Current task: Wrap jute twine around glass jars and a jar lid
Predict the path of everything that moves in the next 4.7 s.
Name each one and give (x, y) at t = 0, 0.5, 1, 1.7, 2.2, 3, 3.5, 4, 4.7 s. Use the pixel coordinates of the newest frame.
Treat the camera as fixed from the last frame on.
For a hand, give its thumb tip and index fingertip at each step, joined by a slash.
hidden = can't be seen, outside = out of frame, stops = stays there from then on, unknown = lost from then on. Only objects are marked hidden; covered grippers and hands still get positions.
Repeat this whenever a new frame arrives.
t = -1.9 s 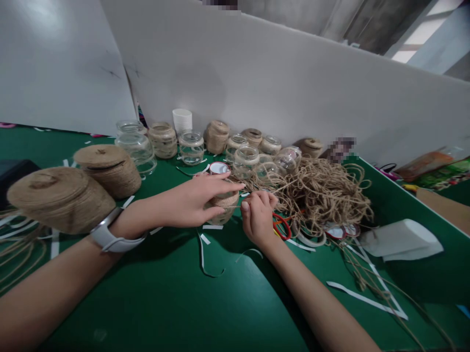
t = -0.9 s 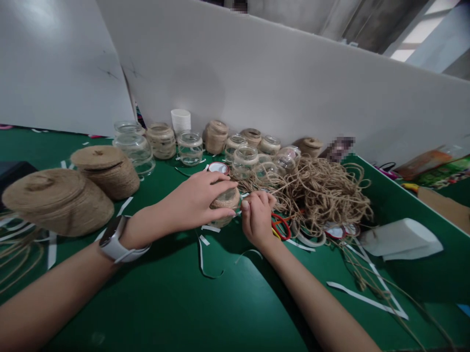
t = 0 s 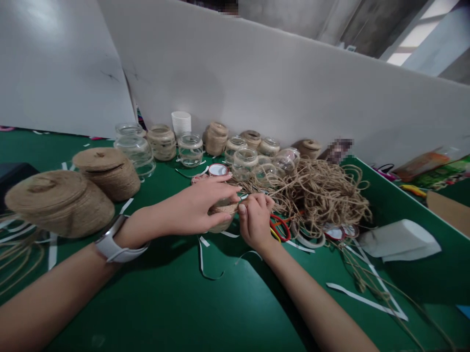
twine-wrapped glass jar: (222, 213) (226, 206) (225, 212) (226, 207) (226, 207) (230, 202) (230, 205) (231, 204) (232, 197)
left hand: (232, 213)/(238, 208) (230, 222)/(246, 191) (225, 212)/(246, 199) (225, 210)/(240, 206) (229, 215)/(245, 197) (234, 220)/(247, 195) (229, 209)/(244, 196) (231, 219)/(242, 197) (237, 210)/(244, 194)

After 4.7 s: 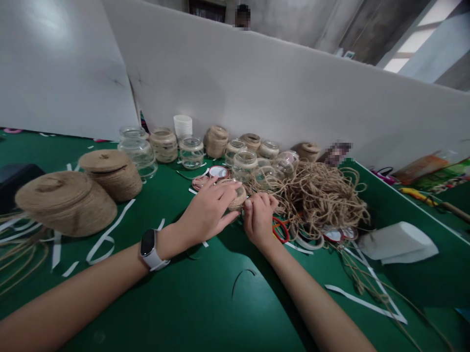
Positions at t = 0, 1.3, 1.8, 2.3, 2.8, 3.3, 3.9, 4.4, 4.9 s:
left hand: (236, 211)/(244, 195) (230, 208)/(228, 198) (225, 207)/(237, 191) (224, 207)/(236, 191) (225, 208)/(236, 191) (225, 208)/(235, 194) (229, 209)/(238, 196) (230, 206)/(242, 198) (235, 211)/(239, 206)
right hand: (247, 203)/(244, 210) (248, 201)/(243, 208) (269, 184)/(251, 187) (275, 179)/(268, 195) (244, 203)/(243, 204) (248, 200)/(246, 201) (253, 196)/(251, 200) (252, 199)/(250, 204) (251, 201)/(251, 201)

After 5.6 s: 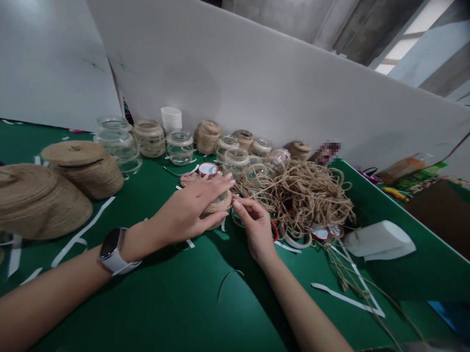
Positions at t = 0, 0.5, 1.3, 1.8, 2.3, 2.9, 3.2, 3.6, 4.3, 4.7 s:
twine-wrapped glass jar: (217, 204) (218, 209) (214, 208) (212, 211) (216, 212) (210, 209) stops
jute twine strand: (234, 199) (236, 200) (234, 203) (233, 205) (237, 203) (234, 205) (232, 206) (237, 203) (222, 228) (217, 228)
left hand: (225, 212)/(232, 188) (225, 213)/(238, 200) (225, 210)/(229, 198) (218, 215)/(232, 197) (227, 218)/(232, 206) (210, 211)/(224, 209) (216, 218)/(220, 211) (222, 214)/(231, 196) (220, 215)/(228, 201) (221, 217)/(228, 202)
right hand: (234, 204)/(233, 203) (238, 203)/(236, 203) (240, 201)/(237, 202) (236, 203)/(234, 205) (239, 202)/(235, 200) (238, 202)/(225, 193) (236, 203)/(229, 194) (248, 198)/(244, 199) (222, 229)/(222, 231) (220, 231)/(220, 234)

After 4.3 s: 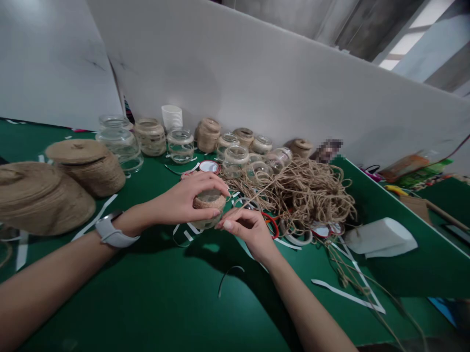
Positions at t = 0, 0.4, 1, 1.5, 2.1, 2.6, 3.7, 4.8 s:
twine-wrapped glass jar: (208, 207) (208, 207) (203, 207) (205, 202) (217, 207) (215, 201) (216, 196) (219, 202)
jute twine strand: (222, 224) (217, 224) (230, 204) (230, 203) (236, 201) stops
left hand: (220, 212)/(228, 198) (221, 213)/(228, 199) (211, 211)/(231, 195) (210, 207)/(223, 201) (223, 221)/(234, 200) (218, 210)/(231, 204) stops
right hand: (221, 225)/(222, 228) (219, 227)/(219, 229) (241, 198)/(238, 201) (237, 200)/(233, 201) (238, 200)/(236, 206) stops

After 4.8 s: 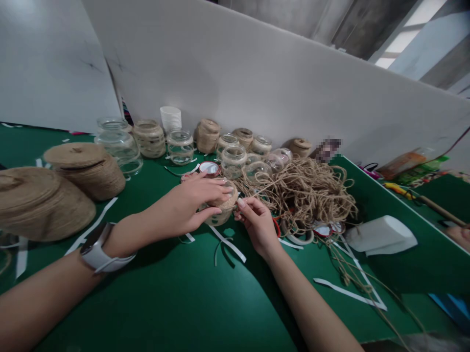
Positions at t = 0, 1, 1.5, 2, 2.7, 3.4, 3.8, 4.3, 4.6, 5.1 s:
jute twine strand: (239, 200) (243, 198) (245, 198) (243, 200) (269, 179) (275, 173) (280, 168) (235, 204) (233, 203) (236, 196)
left hand: (221, 209)/(228, 208) (222, 211)/(236, 193) (231, 219)/(236, 198) (231, 211)/(230, 206) (230, 211)/(237, 199) (230, 212)/(234, 202) (230, 213)/(234, 202) (224, 207)/(227, 197) (220, 209)/(228, 192) (218, 201)/(230, 192)
right hand: (239, 202)/(239, 205) (244, 200)/(243, 204) (247, 199)/(247, 203) (244, 201)/(244, 207) (300, 140)/(295, 145) unknown

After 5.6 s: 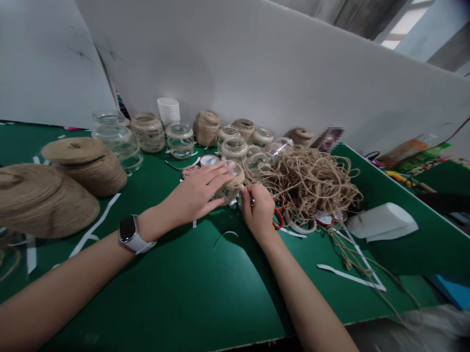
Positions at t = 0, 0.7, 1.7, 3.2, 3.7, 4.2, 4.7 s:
twine-wrapped glass jar: (228, 184) (231, 190) (231, 191) (231, 194) (231, 192) (228, 193) (230, 188)
left hand: (226, 200)/(238, 178) (229, 198)/(241, 179) (227, 202)/(242, 183) (235, 208)/(236, 194) (227, 203)/(246, 188) (234, 203)/(233, 197) (233, 205)/(240, 185)
right hand: (243, 188)/(241, 198) (243, 194)/(242, 204) (248, 194)/(248, 205) stops

